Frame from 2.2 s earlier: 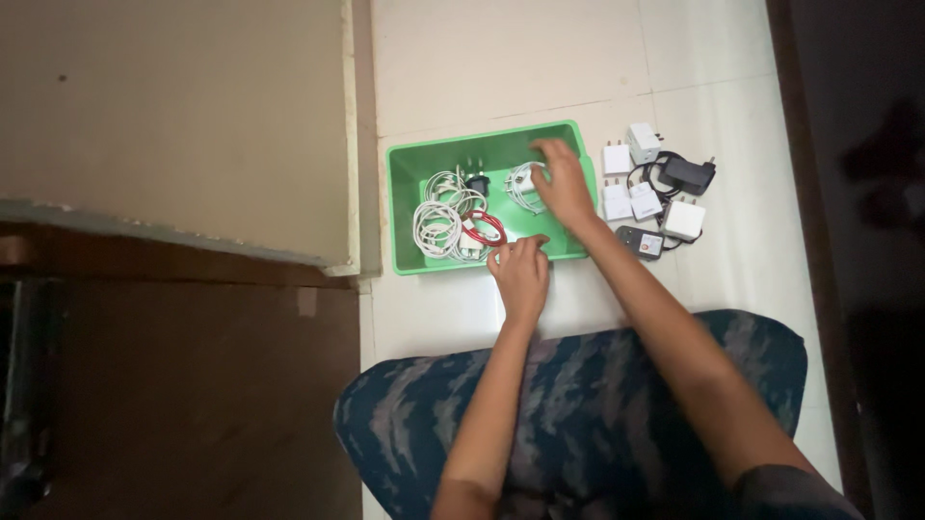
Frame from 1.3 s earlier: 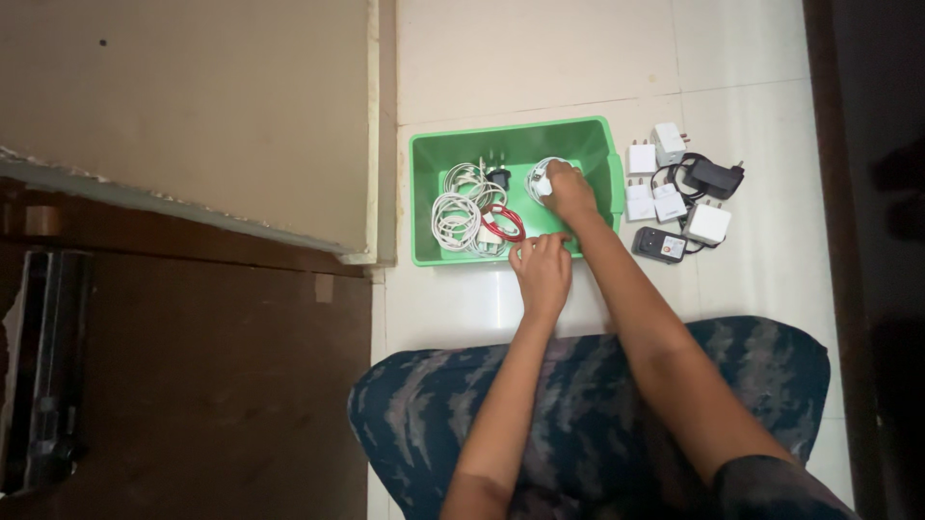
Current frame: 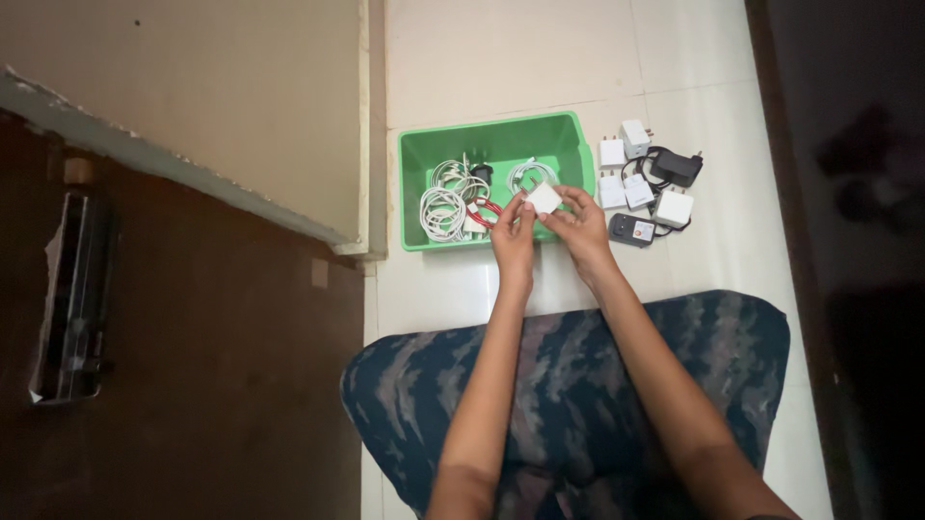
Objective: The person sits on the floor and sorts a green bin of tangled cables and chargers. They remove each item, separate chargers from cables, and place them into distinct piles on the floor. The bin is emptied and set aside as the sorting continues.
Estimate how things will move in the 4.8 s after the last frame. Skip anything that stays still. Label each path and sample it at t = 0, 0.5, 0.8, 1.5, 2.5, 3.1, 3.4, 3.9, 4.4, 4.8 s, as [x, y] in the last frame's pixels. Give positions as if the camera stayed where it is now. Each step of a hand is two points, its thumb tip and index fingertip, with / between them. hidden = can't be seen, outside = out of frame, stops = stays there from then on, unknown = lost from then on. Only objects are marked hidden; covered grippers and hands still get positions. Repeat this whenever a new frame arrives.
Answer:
white USB charger: [543, 199] [549, 203] [594, 188] [659, 182] stops
small black plug adapter: [481, 173] [481, 173] [481, 173] [481, 173] [481, 173] [485, 182] [498, 180] [532, 184] [552, 217] [605, 216]
left hand: [528, 205]/[525, 192] [535, 208]/[534, 193] [546, 221]/[540, 204] [554, 245]/[543, 229] [552, 248]/[542, 234] [510, 224]/[509, 215] [509, 224]/[508, 215] [525, 224]/[508, 203] [546, 232]/[535, 214] [542, 240]/[537, 228]
right hand: [544, 214]/[556, 187] [568, 206]/[567, 196] [613, 194]/[612, 189] [666, 184]/[676, 181] [507, 181]/[502, 167] [490, 188]/[481, 174] [504, 181]/[501, 170] [543, 189]/[544, 175] [565, 223]/[570, 207] [617, 221]/[624, 208]

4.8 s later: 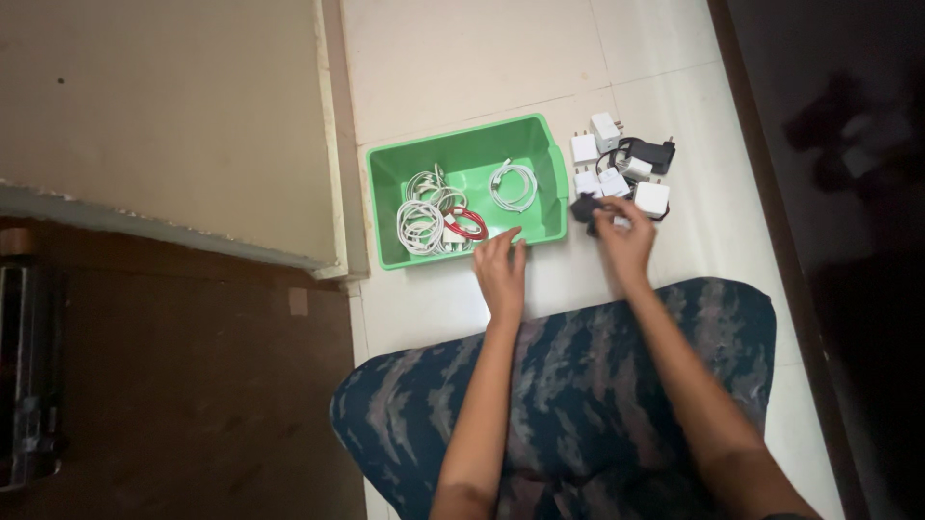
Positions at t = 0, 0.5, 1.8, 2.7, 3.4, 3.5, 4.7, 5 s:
small black plug adapter: [585, 209] [641, 181] [629, 186] stops
rounded white plug adapter: [454, 235] [454, 235] hidden [468, 212] [523, 225] [533, 229] [561, 268] [566, 265]
coiled red cable: [465, 224] [465, 224] hidden [468, 202] [484, 215] stops
left hand: [523, 242]/[517, 230] [517, 247]/[513, 236] [414, 250]/[394, 232] [446, 245]/[446, 230] [520, 243]/[504, 220] [532, 248]/[515, 224] [564, 267]/[552, 255] [559, 262]/[554, 248]
right hand: [598, 214]/[604, 200] [656, 187]/[660, 174] [442, 234]/[433, 226] [469, 225]/[469, 210] [535, 229]/[532, 217] [545, 234]/[540, 221] [575, 273]/[567, 252] [579, 266]/[570, 249]

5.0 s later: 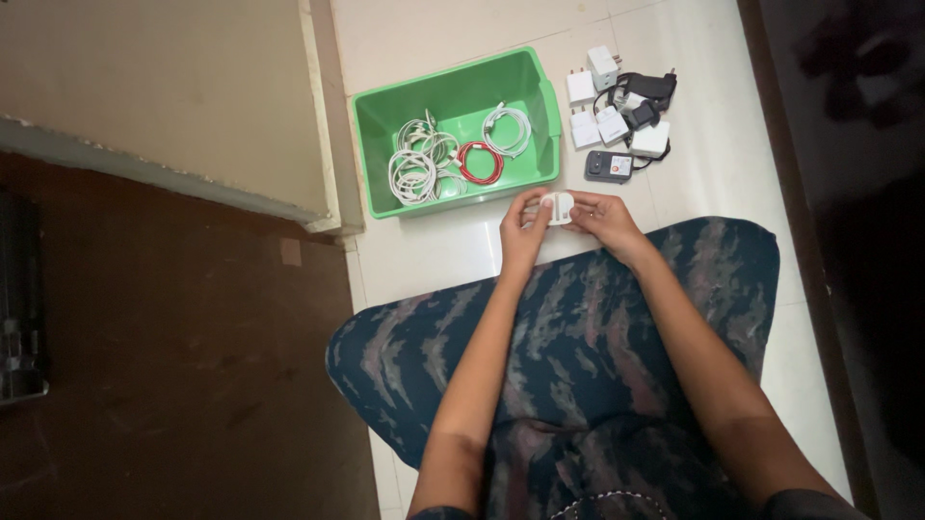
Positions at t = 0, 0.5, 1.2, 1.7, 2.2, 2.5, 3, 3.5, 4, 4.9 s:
rounded white plug adapter: [556, 208] [625, 153] [643, 143] [644, 134] [613, 124] [608, 126] stops
left hand: [548, 202]/[544, 190] [498, 194]/[509, 189] [497, 198]/[508, 197] [497, 194]/[509, 195] [497, 196]/[509, 197] [493, 196]/[505, 196] [461, 195]/[466, 191] [460, 200]/[447, 182] [440, 196]/[411, 189] [432, 192]/[429, 180]
right hand: [571, 210]/[562, 195] [629, 160]/[638, 144] [642, 159]/[653, 138] [639, 151]/[646, 128] [610, 146]/[615, 127] [604, 147]/[609, 127] [545, 144]/[541, 126] [474, 177]/[472, 165] [490, 179]/[482, 157] [500, 169]/[514, 161]

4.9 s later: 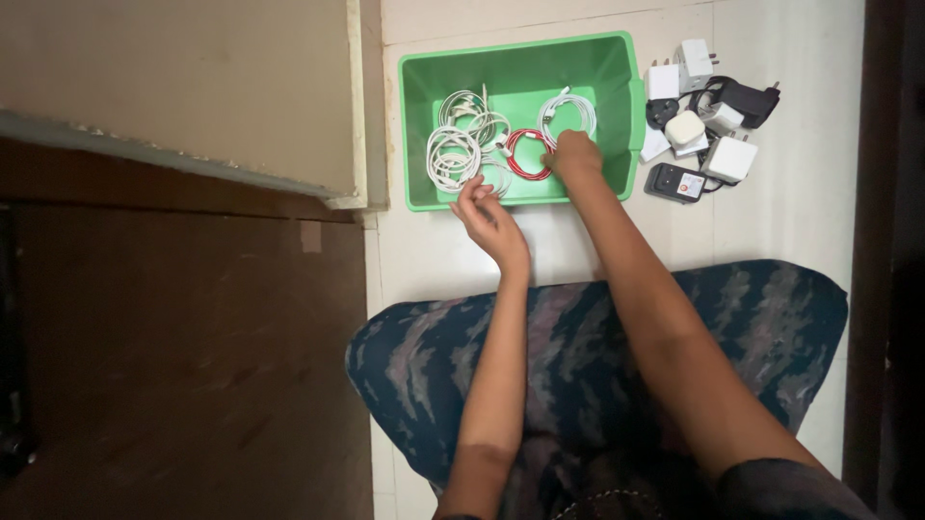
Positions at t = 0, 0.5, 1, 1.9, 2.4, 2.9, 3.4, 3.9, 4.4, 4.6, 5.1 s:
coiled red cable: [529, 155] [518, 148] [532, 135] [580, 198] [600, 214] [599, 212] [601, 212] [673, 201] [709, 200] [703, 194] [705, 187]
left hand: [484, 193]/[482, 179] [489, 192]/[491, 181] [488, 192]/[488, 179] [548, 199]/[557, 187] [570, 209]/[584, 207] [575, 209]/[577, 197] [579, 214]/[580, 205] [571, 208]/[584, 192] [528, 202]/[567, 189] [530, 199]/[565, 190] [503, 198]/[541, 193]
right hand: [546, 160]/[562, 151] [535, 150]/[545, 141] [555, 135]/[552, 117] [622, 199]/[610, 184] [637, 207]/[632, 202] [634, 222]/[633, 202] [630, 229]/[626, 204] [701, 205]/[696, 187] [732, 192]/[736, 191] [726, 189]/[729, 187] [728, 186]/[741, 175]

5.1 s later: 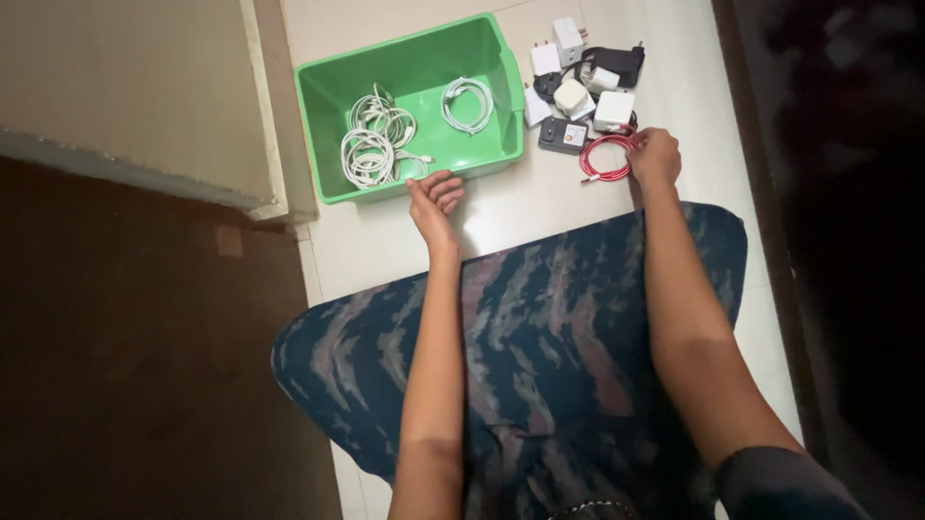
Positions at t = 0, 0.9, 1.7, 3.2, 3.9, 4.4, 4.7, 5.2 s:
coiled white cable: [467, 105] [467, 105] [466, 111] [621, 140] [625, 170] stops
left hand: [407, 181]/[445, 174] [410, 177]/[445, 170] [396, 167]/[410, 154] [409, 169]/[423, 158] [411, 175]/[425, 163] [414, 173]/[428, 159] stops
right hand: [628, 153]/[638, 142] [630, 137]/[642, 125] [471, 95]/[451, 84] [645, 134]/[650, 128] [656, 158]/[651, 148] [630, 117]/[628, 112] [535, 102]/[530, 93] [483, 99]/[488, 113]

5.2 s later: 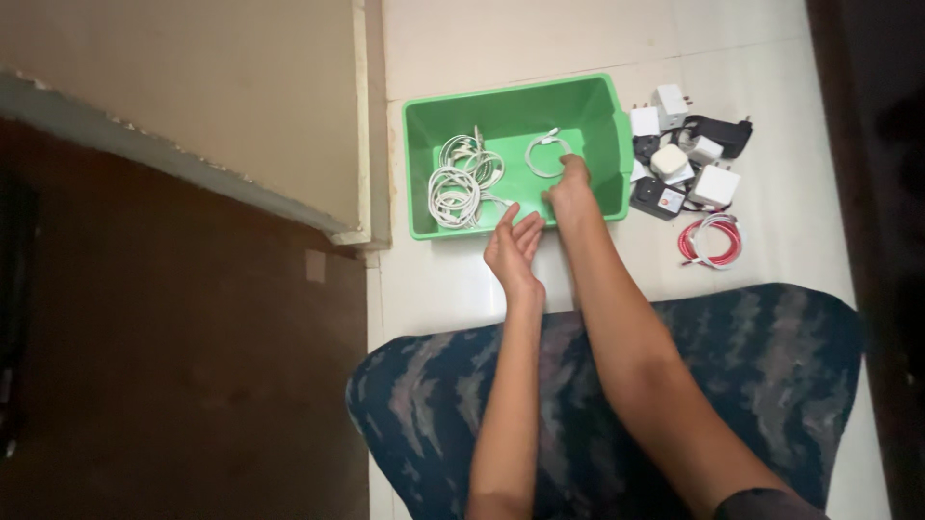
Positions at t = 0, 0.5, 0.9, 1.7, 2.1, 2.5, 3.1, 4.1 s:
small coiled white cable: [548, 156] [545, 148] [544, 155] [547, 186] [570, 206] [676, 199] [712, 243] [717, 245]
green plastic bin: [516, 159] [516, 159] [516, 159] [516, 159] [516, 159] [516, 159] [516, 159] [548, 197]
left hand: [505, 223]/[516, 206] [503, 221]/[517, 205] [501, 222]/[514, 207] [515, 221]/[513, 208] [546, 223]/[543, 208] [556, 230]/[557, 218] [548, 234]/[552, 229] [470, 207]/[470, 194]
right hand: [563, 150]/[562, 162] [553, 146]/[552, 152] [552, 160]/[557, 155] [566, 187]/[561, 171] [594, 207]/[592, 187] [705, 198]/[706, 183] [737, 233]/[739, 225] [565, 174]/[556, 167]

